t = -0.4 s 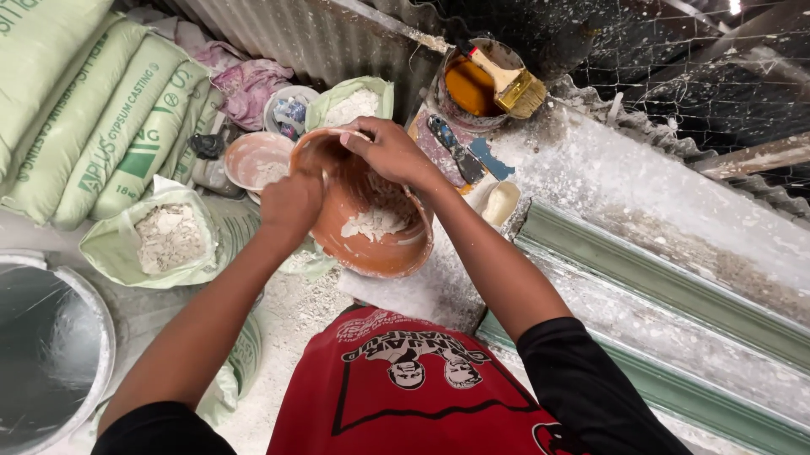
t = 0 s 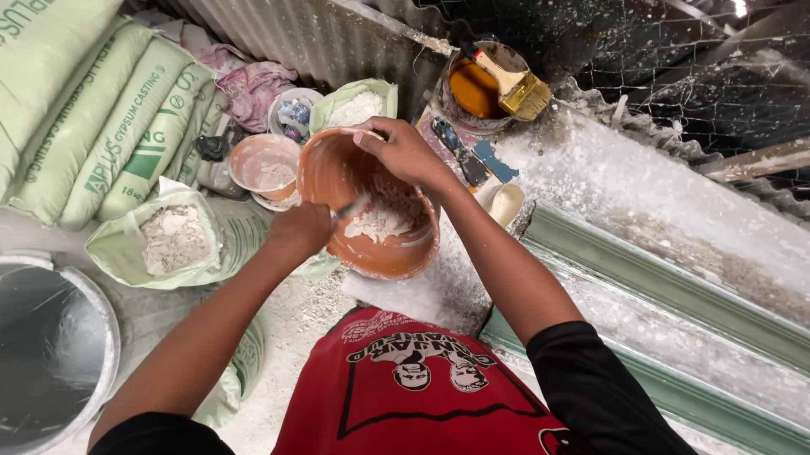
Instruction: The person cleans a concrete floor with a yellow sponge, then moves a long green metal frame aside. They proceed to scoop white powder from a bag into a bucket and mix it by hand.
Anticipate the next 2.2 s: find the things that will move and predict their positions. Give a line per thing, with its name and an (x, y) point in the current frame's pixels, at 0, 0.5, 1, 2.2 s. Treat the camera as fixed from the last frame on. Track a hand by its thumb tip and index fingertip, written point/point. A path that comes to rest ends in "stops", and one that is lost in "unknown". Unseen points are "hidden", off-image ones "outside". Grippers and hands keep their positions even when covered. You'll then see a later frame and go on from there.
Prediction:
small metal scraper: (349, 209) (414, 248) (422, 244) (359, 255)
left hand: (332, 219)/(319, 224) (400, 272)/(402, 252) (412, 269)/(411, 257) (344, 268)/(343, 251)
right hand: (359, 140)/(353, 137) (375, 140)/(369, 138) (371, 142)/(366, 140) (397, 136)/(389, 133)

